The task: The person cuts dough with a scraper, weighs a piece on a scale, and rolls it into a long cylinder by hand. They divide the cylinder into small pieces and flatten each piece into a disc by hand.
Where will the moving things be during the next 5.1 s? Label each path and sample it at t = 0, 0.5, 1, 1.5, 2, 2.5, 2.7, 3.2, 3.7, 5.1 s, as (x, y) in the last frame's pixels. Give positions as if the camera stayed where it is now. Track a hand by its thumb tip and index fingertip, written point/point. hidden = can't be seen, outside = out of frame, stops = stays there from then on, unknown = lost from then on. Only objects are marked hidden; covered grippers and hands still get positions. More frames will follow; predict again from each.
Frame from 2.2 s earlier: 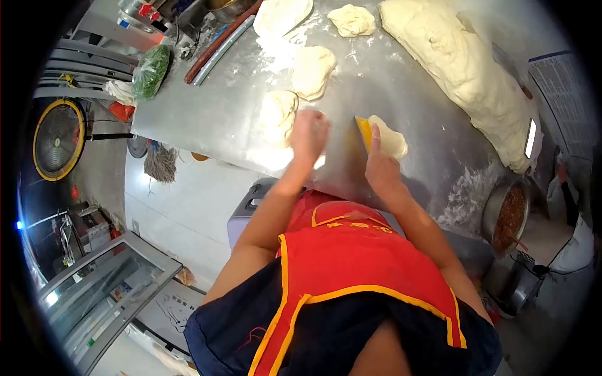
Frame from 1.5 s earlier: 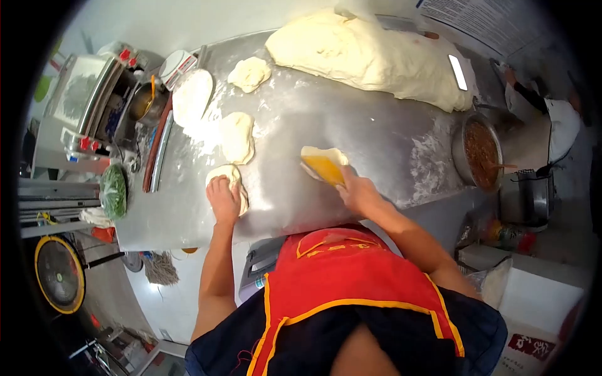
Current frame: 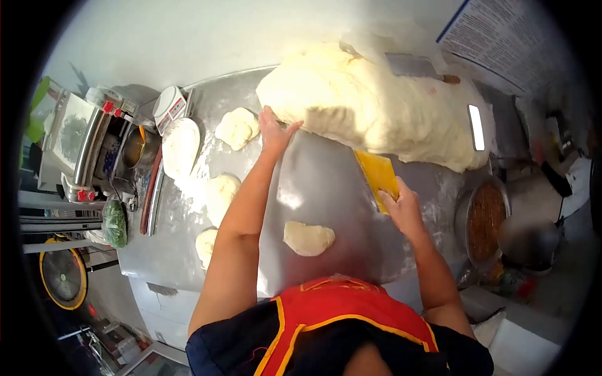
yellow dough scraper: (377, 177) (308, 100) (275, 101) (271, 108) (257, 103) (370, 206) (398, 247) (394, 331) outside outside
small folded dough lump: (309, 238) (309, 238) (309, 238) (309, 238) (309, 238) (309, 238) (309, 236) (292, 204) (373, 346) outside
left hand: (299, 125)/(266, 107) (284, 97)/(273, 75) (280, 119)/(269, 108) (276, 122)/(264, 114) (273, 131)/(264, 124) (297, 237)/(305, 218) (322, 266)/(328, 238) (292, 203)/(294, 194) (380, 361)/(391, 348) outside
right hand: (381, 192)/(387, 181) (311, 114)/(323, 87) (284, 107)/(280, 75) (282, 114)/(272, 82) (271, 114)/(258, 91) (379, 212)/(389, 177) (403, 255)/(422, 227) (393, 336)/(419, 326) outside outside

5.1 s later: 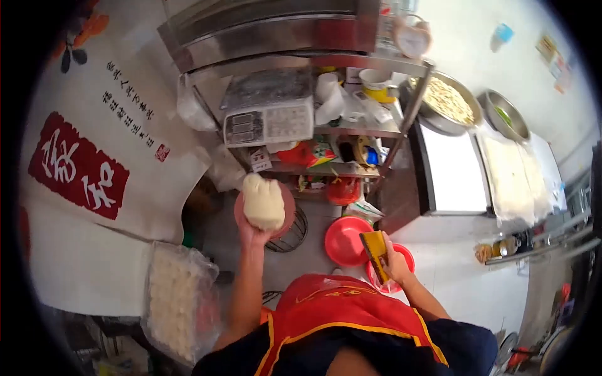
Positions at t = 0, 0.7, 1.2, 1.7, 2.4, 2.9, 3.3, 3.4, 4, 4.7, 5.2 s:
yellow dough scraper: (376, 254) (366, 204) (337, 133) (258, 79) (217, 86) (236, 88) (287, 98) (314, 114) (317, 117) (297, 96) (259, 87)
small folded dough lump: (263, 202) (269, 85) (259, 88) (250, 87) (239, 83) (235, 89) (249, 83) (249, 83) (249, 83) (261, 84) (255, 87)
tiny dough scrap: hidden hidden hidden hidden hidden hidden (224, 128) (213, 144) (217, 115) hidden hidden
left hand: (244, 197)/(260, 185) (287, 84)/(279, 69) (228, 93)/(225, 91) (245, 98)/(232, 83) (233, 104)/(230, 100) (235, 102)/(232, 99) (219, 128)/(220, 129) (198, 145)/(208, 141) (214, 101)/(219, 104) (271, 97)/(261, 89) (265, 106)/(261, 105)
right hand: (383, 262)/(388, 232) (371, 211)/(380, 190) (343, 140)/(348, 115) (270, 86)/(263, 59) (237, 90)/(214, 78) (236, 88)/(218, 76) (301, 95)/(285, 71) (326, 111)/(315, 85) (321, 114)/(325, 102) (301, 99)/(308, 78) (274, 93)/(259, 73)

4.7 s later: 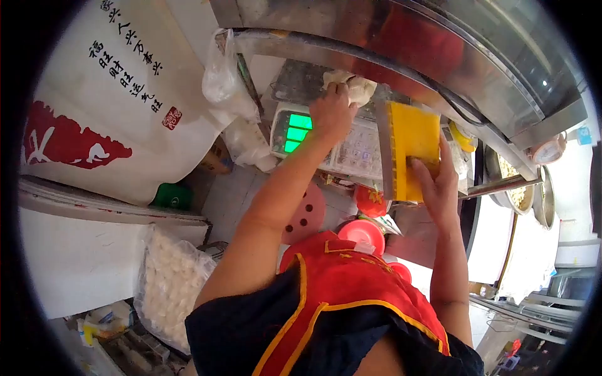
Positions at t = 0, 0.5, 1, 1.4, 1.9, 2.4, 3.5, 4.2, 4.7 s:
yellow dough scraper: (410, 150) (358, 107) (376, 147) (411, 168) (403, 133) (410, 157) outside outside outside
small folded dough lump: (351, 88) (340, 88) (354, 96) (354, 96) (354, 96) (372, 117) outside outside outside
tiny dough scrap: hidden hidden (303, 126) (260, 154) (313, 78) (322, 92) outside outside outside
left hand: (354, 107)/(342, 89) (342, 118)/(336, 114) (309, 126)/(304, 126) (246, 131)/(260, 131) (323, 69)/(322, 65) (337, 99)/(339, 78) outside outside outside
right hand: (417, 162)/(436, 132) (378, 126)/(369, 84) (398, 165)/(391, 124) (422, 172)/(435, 142) (414, 128)/(422, 115) (415, 157)/(421, 137) outside outside outside

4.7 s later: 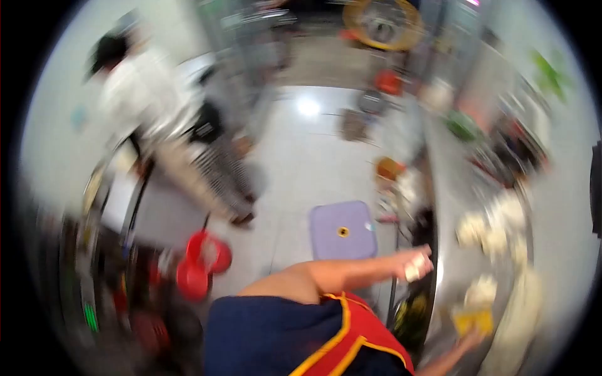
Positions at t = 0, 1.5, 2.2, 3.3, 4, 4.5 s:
yellow dough scraper: (473, 321) hidden (495, 343) (485, 349) (456, 347) (458, 347)
tiny dough scrap: (415, 268) (458, 252) (531, 274) hidden hidden hidden
left hand: (427, 248)/(427, 260) (453, 226)/(464, 246) (539, 269)/(536, 274) (556, 270)/(549, 281) (544, 303)/(542, 298) (542, 298)/(549, 293)
right hand: (478, 321)/(483, 318) (497, 251)/(503, 245) (500, 347)/(499, 353) (492, 353)/(490, 359) (466, 351)/(463, 354) (467, 351)/(463, 355)

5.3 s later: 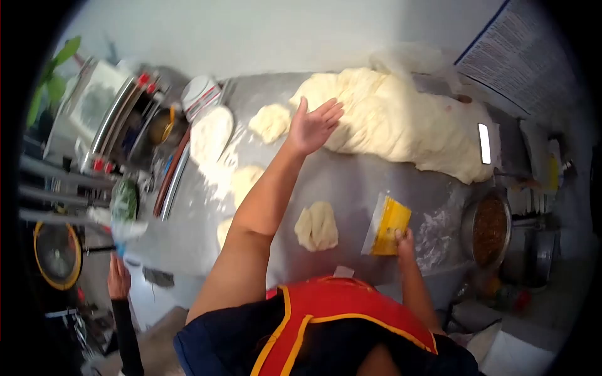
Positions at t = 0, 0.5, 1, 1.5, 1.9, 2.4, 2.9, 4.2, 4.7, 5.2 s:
yellow dough scraper: (388, 226) (384, 228) (384, 228) (384, 228) (384, 228) (384, 228) (384, 228) (376, 145) (307, 191) (174, 188)
small folded dough lump: (317, 226) (317, 226) (311, 230) (306, 180) (259, 89) stops
oblong dough lump: (224, 232) (224, 232) (236, 226) (233, 225) (228, 236) (226, 237) (224, 234) (257, 212) stops
flattish dough lump: (245, 183) (245, 183) (245, 183) (245, 183) (245, 183) (251, 189) (307, 165) stops
left hand: (303, 96)/(337, 102) (329, 218)/(334, 201) (260, 250)/(229, 236) (209, 232)/(204, 223) (207, 236)/(203, 226) (208, 236)/(203, 225) (200, 229)/(205, 222) (247, 271)/(241, 260) (236, 256)/(242, 246) (161, 212)/(167, 207)
right hand: (397, 231)/(398, 228) (326, 228)/(325, 205) (308, 244)/(314, 217) (289, 172)/(299, 160) (253, 85)/(267, 73) (240, 208)/(227, 184) (290, 174)/(296, 152) (378, 165)/(395, 137) (312, 210)/(319, 197) (193, 231)/(199, 223)

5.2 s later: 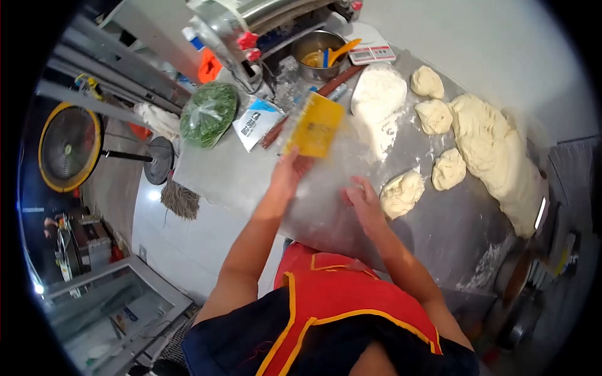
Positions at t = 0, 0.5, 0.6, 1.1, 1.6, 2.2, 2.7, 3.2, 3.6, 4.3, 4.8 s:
yellow dough scraper: (315, 126) (299, 102) stops
left hand: (295, 147)/(301, 144) (314, 182)/(306, 167) (333, 198)/(324, 180) (348, 202)/(338, 186) (350, 203)/(339, 187) (351, 204)/(341, 188) (351, 206)/(337, 190) (351, 209)/(340, 193) (352, 209)/(340, 194) (351, 208)/(338, 193) (404, 222)/(415, 199)
right hand: (350, 190)/(349, 182) (391, 293)/(390, 289) (388, 282)/(386, 277) (382, 262)/(382, 258) (385, 258)/(385, 254) (389, 254)/(391, 250) (385, 257)/(389, 250) (402, 286)/(404, 279) (403, 291)/(405, 283) (428, 298)/(449, 288) (446, 284)/(457, 277)

